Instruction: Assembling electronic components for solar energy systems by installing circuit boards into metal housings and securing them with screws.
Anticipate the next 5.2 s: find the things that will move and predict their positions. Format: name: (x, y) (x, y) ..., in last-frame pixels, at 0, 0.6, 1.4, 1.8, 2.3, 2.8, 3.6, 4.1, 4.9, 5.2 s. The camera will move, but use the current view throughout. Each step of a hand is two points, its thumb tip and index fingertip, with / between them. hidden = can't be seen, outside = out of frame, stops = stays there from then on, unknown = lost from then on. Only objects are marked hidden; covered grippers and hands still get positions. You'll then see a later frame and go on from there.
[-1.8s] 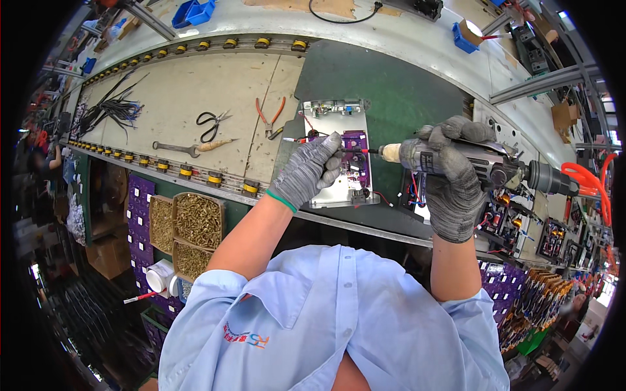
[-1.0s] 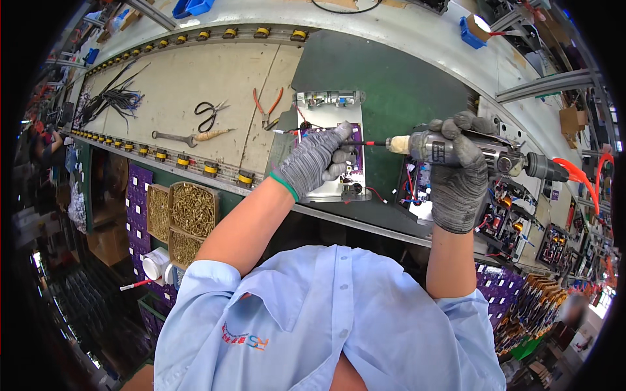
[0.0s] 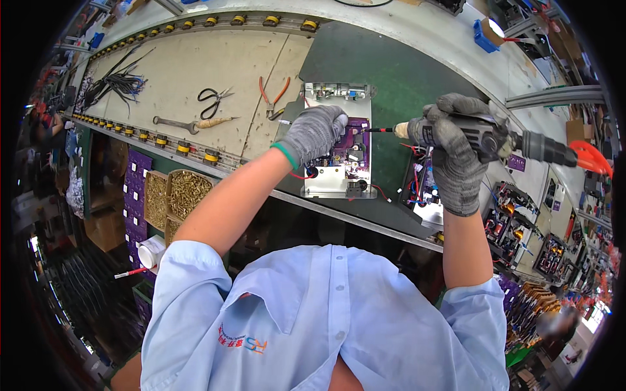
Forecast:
pneumatic screwdriver with orange hose: (474, 138) (429, 121) (403, 106) (461, 179) (439, 165) (463, 166) (413, 131) (384, 129) (538, 273) (539, 263)
left hand: (346, 116)/(339, 123) (346, 115)/(341, 113) (334, 133)/(340, 127) (322, 144)/(331, 153) (316, 131)/(324, 151) (331, 127)/(338, 153) (309, 148)/(320, 157) (327, 167)/(330, 171) (444, 194)/(438, 216) (446, 202)/(430, 185)
right hand: (446, 128)/(451, 104) (376, 121)/(381, 100) (356, 114)/(357, 97) (435, 169)/(458, 137) (417, 151)/(443, 126) (445, 153)/(467, 128) (365, 130)/(375, 111) (351, 141)/(358, 117) (532, 271)/(546, 246) (544, 260)/(554, 248)

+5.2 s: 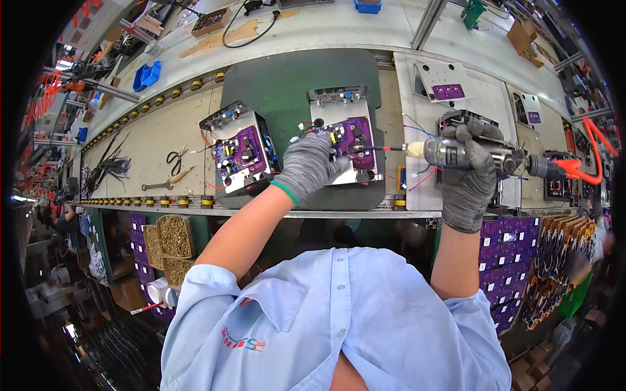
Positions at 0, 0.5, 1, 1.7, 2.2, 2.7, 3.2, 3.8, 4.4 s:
pneumatic screwdriver with orange hose: (474, 156) (477, 164) (458, 159) (435, 149) (426, 145) (406, 128) (395, 124) (459, 156) (435, 127)
left hand: (346, 158)/(328, 151) (349, 161)/(334, 151) (336, 164)/(325, 149) (342, 165)/(333, 150) (341, 164)/(334, 152) (343, 163)/(335, 145) (318, 157)/(320, 158) (305, 171)/(316, 180) (318, 143)/(328, 154)
right hand: (473, 147)/(487, 126) (467, 154)/(485, 137) (434, 151)/(450, 132) (403, 144)/(415, 126) (386, 142)/(396, 122) (369, 136)/(374, 117) (364, 137)/(366, 119) (429, 150)/(443, 126) (421, 124)/(438, 97)

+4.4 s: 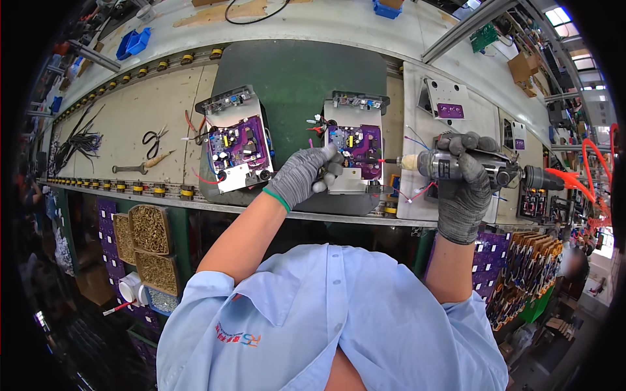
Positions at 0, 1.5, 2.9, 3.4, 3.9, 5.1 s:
pneumatic screwdriver with orange hose: (474, 169) (485, 168) (483, 176) (446, 158) (423, 150) (414, 153)
left hand: (333, 148)/(340, 160) (344, 146)/(354, 156) (338, 141)/(345, 161) (328, 144)/(326, 156) (332, 141)/(336, 151) (318, 155)/(327, 152)
right hand: (464, 163)/(482, 142) (473, 165)/(487, 136) (470, 168)/(483, 148) (409, 151)/(425, 132) (386, 149)/(405, 130) (369, 153)/(380, 135)

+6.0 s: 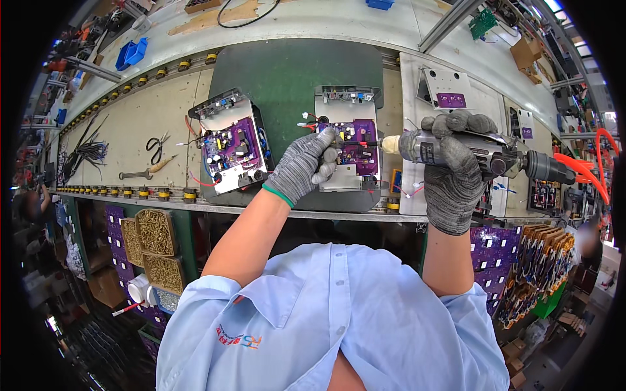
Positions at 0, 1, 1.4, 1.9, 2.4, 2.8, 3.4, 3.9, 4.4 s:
pneumatic screwdriver with orange hose: (469, 154) (453, 121) (436, 113) (423, 119) (423, 103) (404, 83) (453, 135) (447, 142) (431, 143)
left hand: (328, 131)/(332, 145) (319, 148)/(331, 145) (319, 144)/(329, 155) (324, 153)/(334, 156) (321, 157)/(331, 161) (423, 121)/(394, 94) (404, 143)/(381, 123) (311, 171)/(320, 169) (315, 170)/(320, 169)
right hand: (456, 147)/(473, 119) (421, 111)/(433, 97) (395, 108)/(404, 92) (379, 115)/(389, 98) (382, 107)/(389, 89) (399, 83)/(393, 64) (419, 131)/(429, 113) (409, 133)/(424, 117) (387, 150)/(395, 128)

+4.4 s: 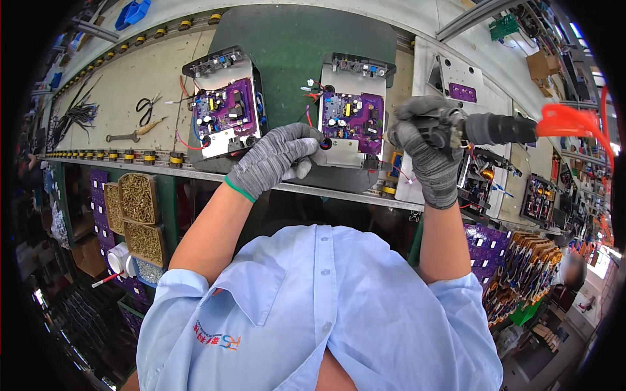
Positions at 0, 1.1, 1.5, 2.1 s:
pneumatic screwdriver with orange hose: (450, 129) (473, 135) (473, 135) (477, 140)
left hand: (315, 141)/(320, 141) (331, 140)/(334, 165) (192, 146)/(214, 153) (327, 162)/(337, 174)
right hand: (401, 128)/(413, 106) (500, 124)/(502, 111) (524, 123)/(482, 91) (532, 143)/(496, 97)

